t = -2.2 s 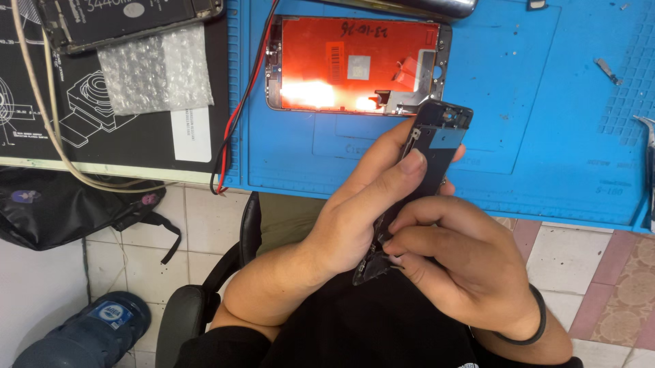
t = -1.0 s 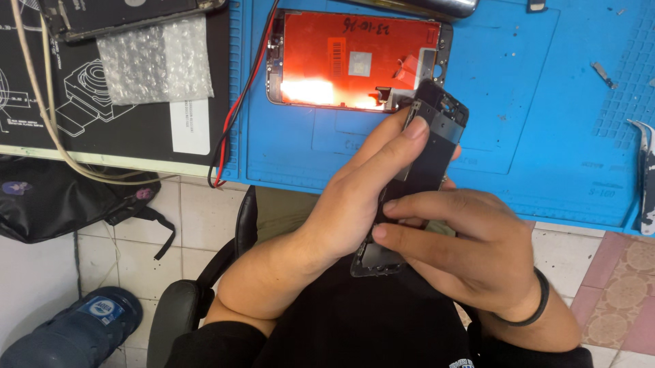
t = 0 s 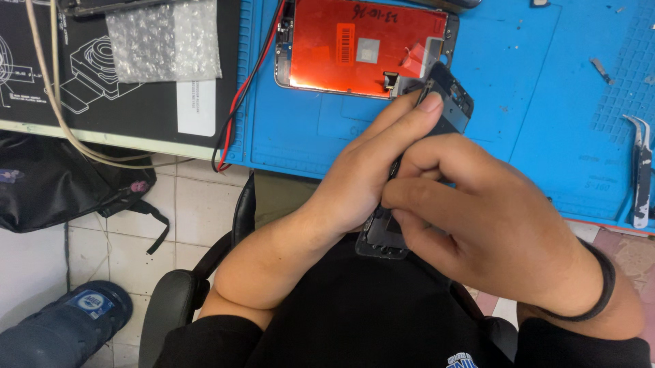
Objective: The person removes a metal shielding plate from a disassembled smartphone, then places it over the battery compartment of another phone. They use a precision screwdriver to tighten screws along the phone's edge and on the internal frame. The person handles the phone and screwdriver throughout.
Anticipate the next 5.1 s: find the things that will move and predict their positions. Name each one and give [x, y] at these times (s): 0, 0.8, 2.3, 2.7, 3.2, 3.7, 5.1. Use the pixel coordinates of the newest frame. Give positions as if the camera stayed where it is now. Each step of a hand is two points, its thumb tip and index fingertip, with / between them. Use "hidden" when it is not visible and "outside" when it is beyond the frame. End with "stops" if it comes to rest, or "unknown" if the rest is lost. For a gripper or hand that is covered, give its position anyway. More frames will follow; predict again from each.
black and silver metal shield plate: [425, 158] [411, 166] [419, 174] [419, 173] [426, 169] stops
left hand: [427, 99]/[457, 109] [403, 100]/[441, 105] [419, 154]/[450, 118] [420, 153]/[450, 115] [428, 154]/[454, 109] [433, 154]/[458, 106] [431, 153]/[463, 115]
right hand: [403, 223]/[386, 201] [389, 227]/[404, 197] [393, 230]/[397, 220] [390, 232]/[392, 217] [382, 241]/[390, 211] [395, 234]/[391, 212] [389, 235]/[393, 217]

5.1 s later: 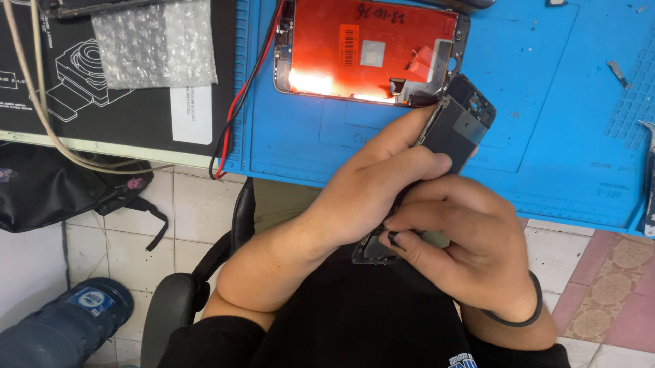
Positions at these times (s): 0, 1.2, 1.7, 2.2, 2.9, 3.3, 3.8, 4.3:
black phone display assembly: [424, 170] [407, 168] [407, 166] [406, 162] [408, 164] [408, 160] [411, 163] [417, 160]
black and silver metal shield plate: [430, 173] [410, 176] [409, 175] [409, 171] [410, 173] [410, 169] [414, 171] [420, 169]
left hand: [435, 157]/[468, 116] [407, 139]/[433, 113] [405, 141]/[436, 116] [401, 136]/[434, 115] [404, 141]/[436, 116] [407, 138]/[439, 107] [413, 137]/[442, 99] [422, 133]/[447, 93]
right hand: [392, 239]/[396, 222] [381, 226]/[411, 205] [378, 224]/[410, 204] [384, 213]/[405, 208] [383, 215]/[413, 209] [381, 214]/[410, 210] [398, 222]/[421, 214] [410, 224]/[419, 223]

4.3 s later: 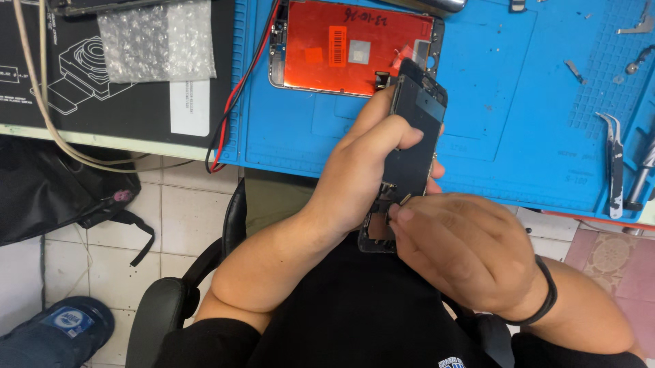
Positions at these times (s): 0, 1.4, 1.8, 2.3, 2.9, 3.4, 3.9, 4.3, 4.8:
black phone display assembly: [403, 157] [411, 156] [415, 154] [413, 159] [413, 161] [416, 157] [418, 157] stops
black and silver metal shield plate: [406, 166] [416, 162] [421, 160] [421, 162] [419, 167] [422, 160] [426, 161] stops
left hand: [407, 130]/[428, 96] [418, 123]/[436, 96] [423, 120]/[441, 104] [419, 125]/[443, 107] [421, 126]/[440, 98] [424, 122]/[446, 97] [428, 127]/[451, 95] [432, 125]/[452, 98] [435, 120]/[452, 92]
right hand: [399, 216]/[408, 209] [424, 227]/[408, 209] [405, 206]/[408, 193] [403, 203]/[403, 193] [419, 233]/[421, 223] [395, 230]/[378, 224] [401, 224]/[391, 222] [434, 204]/[424, 199] [421, 214]/[404, 203]

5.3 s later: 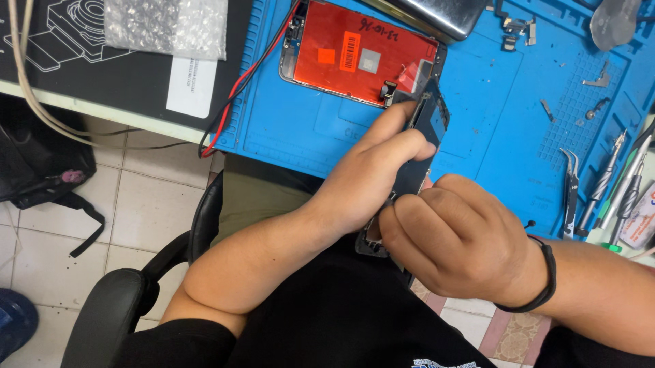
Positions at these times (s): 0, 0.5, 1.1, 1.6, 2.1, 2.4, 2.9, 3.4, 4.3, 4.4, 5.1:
black phone display assembly: [405, 169] [402, 174] [395, 175] [393, 174] [370, 157] [365, 158] [373, 166] [369, 163] [381, 177] stops
black and silver metal shield plate: [410, 175] [406, 180] [398, 183] [396, 182] [368, 168] [364, 170] [370, 178] [369, 179] [380, 189] [381, 190] [390, 191]
left hand: [425, 142]/[441, 116] [413, 126]/[438, 113] [408, 139]/[424, 115] [407, 132]/[426, 115] [354, 124]/[388, 97] [342, 139]/[373, 106] [343, 133]/[375, 113] [334, 121]/[378, 122] [354, 141]/[387, 124] [351, 143]/[385, 122] [354, 138]/[387, 114]
right hand: [395, 221]/[390, 212] [394, 235]/[405, 191] [376, 238]/[389, 226] [381, 236]/[389, 224] [375, 225]/[393, 188] [381, 217]/[394, 185] [405, 223]/[411, 187] [398, 231]/[409, 185] [406, 210]/[424, 180] [409, 210]/[423, 180] [417, 220]/[424, 183]

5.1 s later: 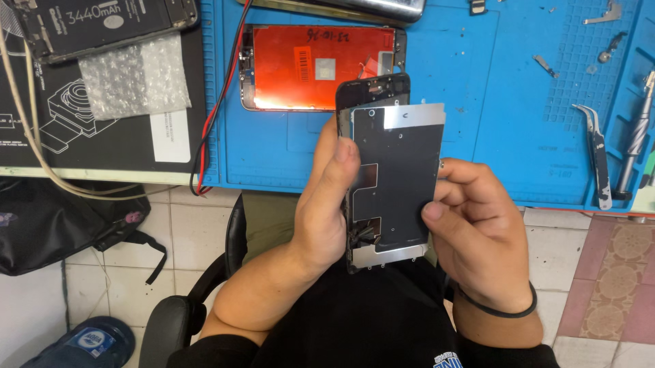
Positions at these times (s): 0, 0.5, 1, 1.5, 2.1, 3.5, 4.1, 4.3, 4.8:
black phone display assembly: [378, 172] [369, 169] [374, 169] [371, 170] [368, 163] [360, 163] [273, 150] [210, 166] [115, 210]
black and silver metal shield plate: [398, 184] [405, 189] [399, 188] [403, 187] [443, 207] [478, 183] [458, 106] [396, 86] [128, 104]
left hand: [340, 143]/[376, 108] [333, 142]/[376, 103] [343, 140]/[366, 104] [331, 132]/[369, 99] [332, 126]/[377, 102] [313, 117]/[375, 96] [172, 109]/[282, 68] [91, 150]/[198, 79] outside/[76, 135]
right hand: [432, 209]/[433, 170] [430, 202]/[428, 171] [428, 204]/[429, 171] [432, 208]/[441, 169] [460, 233]/[480, 198] [501, 195]/[516, 170] [490, 149]/[498, 130] [445, 139]/[454, 97] [216, 121]/[186, 97]

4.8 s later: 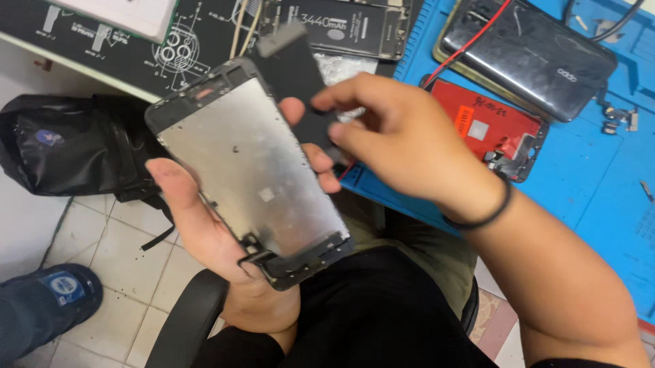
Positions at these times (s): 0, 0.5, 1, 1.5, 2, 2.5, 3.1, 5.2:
black phone display assembly: [249, 174] [278, 176] [328, 167] [439, 197] [452, 207] [456, 219] [421, 200] hidden
black and silver metal shield plate: [305, 94] [211, 41] [213, 60] stops
left hand: [140, 173]/[253, 102] [180, 160]/[284, 102] [255, 159]/[352, 114] [417, 187]/[449, 149] [436, 200]/[453, 155] [440, 193]/[471, 168] [393, 155]/[455, 160] unknown
right hand: [338, 131]/[322, 102] [250, 86]/[253, 63] [420, 120]/[414, 99] [424, 282]/[427, 248] [426, 302]/[422, 279] [427, 278]/[451, 249] [450, 267]/[470, 231] [538, 267]/[532, 244]

